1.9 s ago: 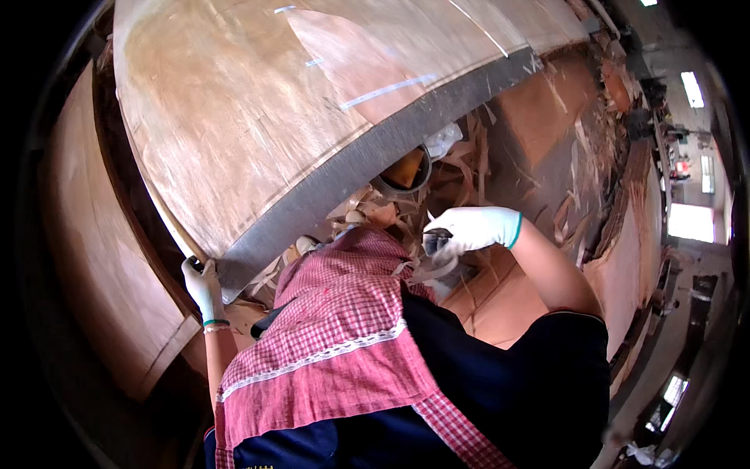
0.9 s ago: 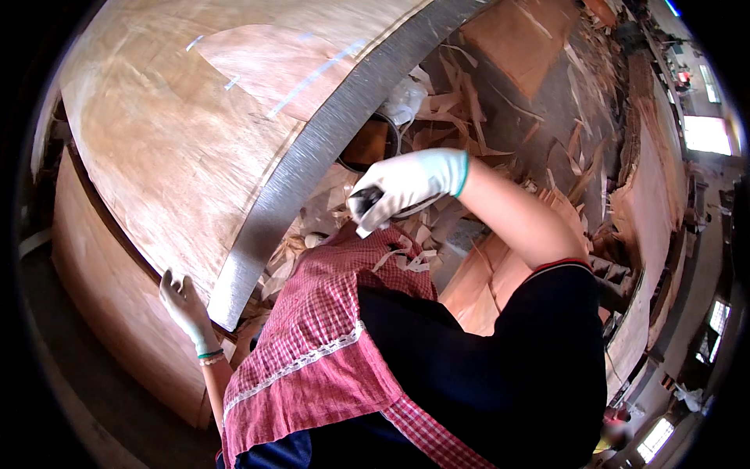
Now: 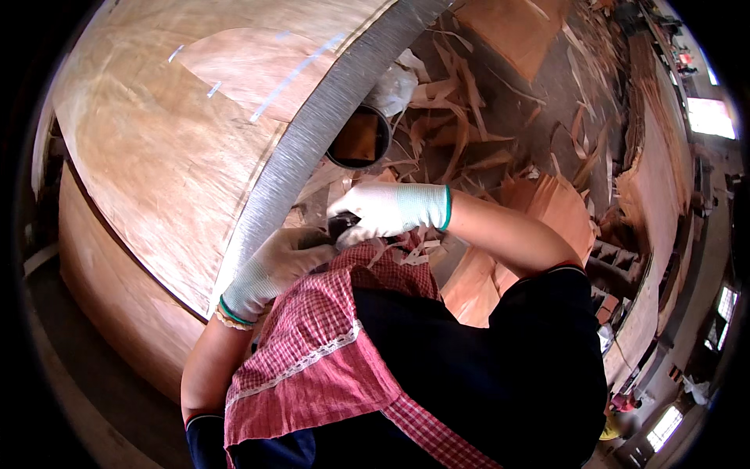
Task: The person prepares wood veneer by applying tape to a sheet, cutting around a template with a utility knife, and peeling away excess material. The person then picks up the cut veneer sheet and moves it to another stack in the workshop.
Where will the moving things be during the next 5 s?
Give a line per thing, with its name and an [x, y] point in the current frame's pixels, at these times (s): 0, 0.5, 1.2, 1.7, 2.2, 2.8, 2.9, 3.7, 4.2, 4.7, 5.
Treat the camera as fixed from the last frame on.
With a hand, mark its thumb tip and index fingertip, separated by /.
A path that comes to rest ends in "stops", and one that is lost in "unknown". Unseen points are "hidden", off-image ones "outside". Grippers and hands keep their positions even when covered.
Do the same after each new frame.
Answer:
black utility knife: [342, 223] [378, 178] [522, 199] [571, 161] [604, 0] outside [343, 10] hidden hidden [370, 119] [264, 159]
long white tape strip: [381, 246] [378, 235] [472, 190] [559, 123] [531, 4] [311, 66] [288, 76] [500, 96] [397, 235] [362, 240] [362, 240]
short white tape piece: hidden hidden hidden hidden hidden hidden hidden [137, 142] [178, 214] [220, 182] [228, 184]
left hand: [335, 252]/[335, 250] [280, 261]/[277, 253] [261, 231]/[264, 226] [289, 204]/[286, 192] [505, 51]/[454, 20] [298, 38]/[316, 46] [285, 45]/[301, 55] [123, 154]/[131, 133] [167, 214]/[162, 192] [221, 187]/[230, 184] [219, 195]/[217, 183]
right hand: [341, 246]/[337, 234] [366, 215]/[375, 191] [504, 152]/[509, 161] [580, 112]/[578, 119] outside outside [315, 47]/[313, 27] [518, 44]/[507, 30] [424, 257]/[423, 250] [357, 139]/[349, 111] [260, 189]/[263, 179]

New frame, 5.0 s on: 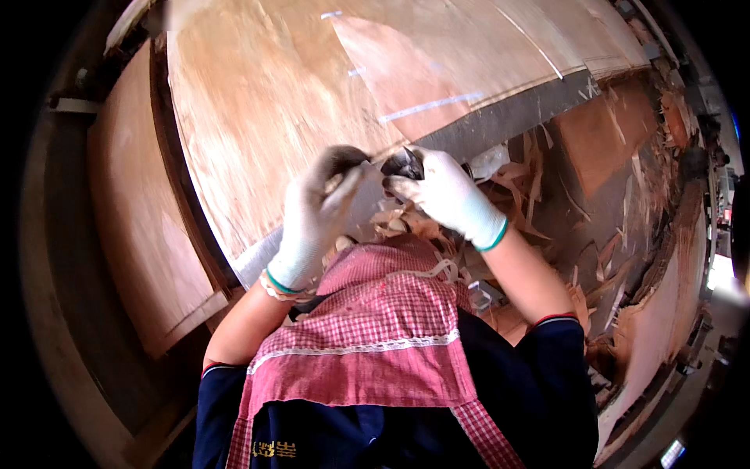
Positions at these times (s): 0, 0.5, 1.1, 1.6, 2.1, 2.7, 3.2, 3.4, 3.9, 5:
large tan veneer sheet with taped patch: [322, 64] [322, 64] [331, 37] outside outside [225, 26] [169, 57] [169, 57] [215, 0] outside
black utility knife: [407, 164] [404, 188] [401, 206] [450, 126] [419, 132] [315, 160] [115, 185] [155, 147] [189, 68] outside
tan veneer offcut: hidden hidden hidden [428, 105] [455, 147] [376, 335] hidden hidden hidden hidden
left hand: [357, 168]/[357, 157] [241, 245]/[232, 239] [245, 236]/[237, 235] [125, 134]/[131, 127] [75, 144]/[83, 123] [173, 233]/[174, 222] unknown
right hand: [392, 185]/[393, 178] [398, 241]/[400, 221] [391, 176]/[389, 186] [450, 135]/[456, 134] [497, 206]/[496, 205] [285, 188]/[291, 185] [114, 196]/[124, 188] [146, 147]/[155, 144] [184, 78]/[192, 66] [263, 2]/[271, 3]

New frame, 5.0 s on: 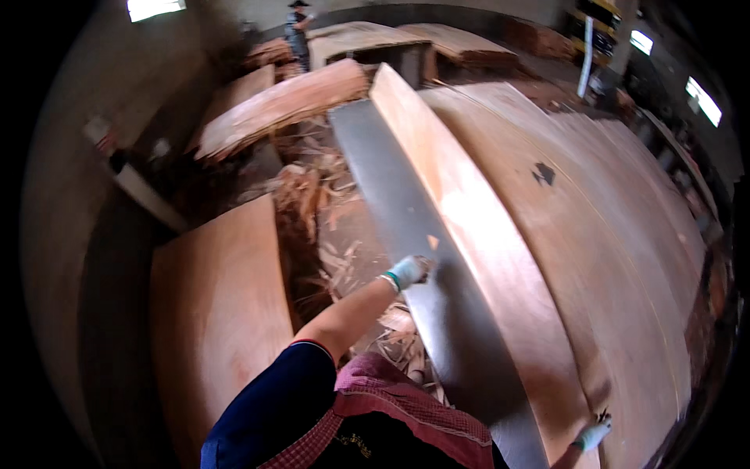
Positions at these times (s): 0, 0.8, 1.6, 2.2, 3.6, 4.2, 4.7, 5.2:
large tan veneer sheet with taped patch: [516, 234] [504, 211] [427, 256] [310, 59] stops
black utility knife: [602, 417] [479, 417] [399, 422] [394, 167] [335, 106] [300, 99] [277, 96] [276, 96]
left hand: [434, 264]/[431, 269] [414, 213]/[416, 218] [330, 271]/[328, 277] [257, 224]/[258, 227] [262, 109]/[263, 110] [259, 108]/[260, 107] [257, 98]/[259, 100] [259, 101]/[261, 103]
right hand: [594, 416]/[596, 416] [507, 410]/[499, 408] [405, 410]/[397, 409] [402, 151]/[397, 156] [343, 98]/[341, 101] [297, 95]/[300, 96] [276, 97]/[275, 96] [276, 96]/[277, 96]

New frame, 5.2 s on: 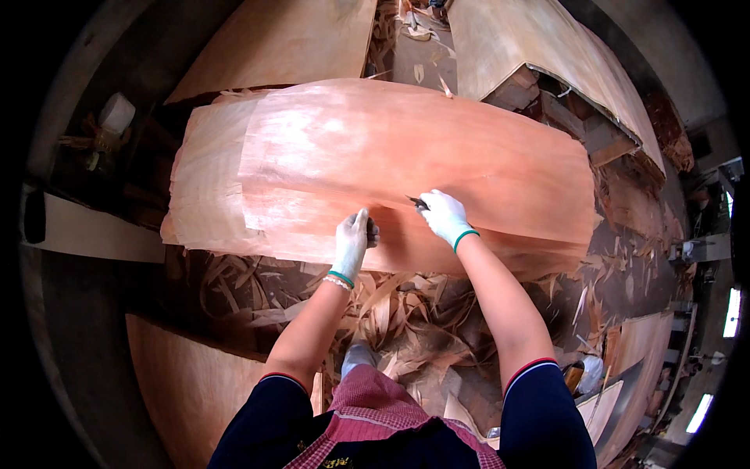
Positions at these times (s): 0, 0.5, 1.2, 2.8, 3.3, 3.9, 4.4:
black utility knife: [422, 205] [413, 214] [417, 223] outside outside outside outside
pink rectangular veneer sheet: [410, 162] [409, 168] [408, 170] hidden [632, 402] outside outside
left hand: [366, 207]/[371, 224] [359, 216]/[365, 229] [363, 236]/[369, 245] unknown
right hand: [423, 209]/[425, 209] [412, 224]/[415, 212] [413, 227]/[412, 215] outside outside outside outside

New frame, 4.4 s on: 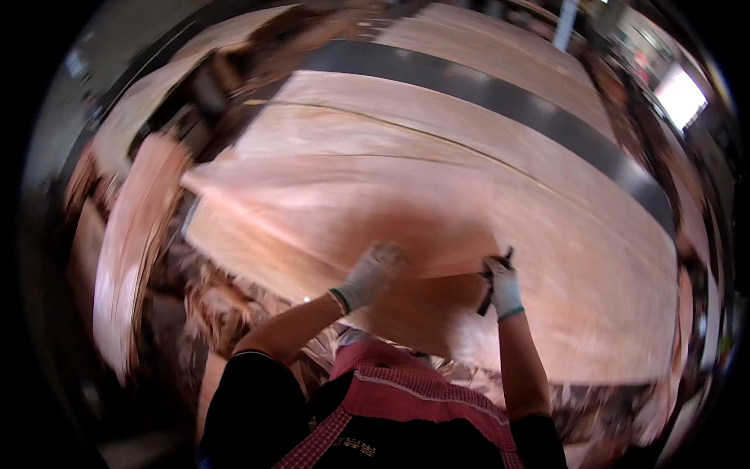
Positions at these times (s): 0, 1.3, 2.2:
black utility knife: [492, 285] [599, 290] [516, 364]
pink rectangular veneer sheet: [352, 211] [437, 176] [394, 252]
left hand: [393, 273]/[405, 257] [297, 162]/[301, 160] [288, 273]/[292, 272]
right hand: [492, 256]/[490, 254] [608, 263]/[610, 263] [520, 344]/[518, 346]

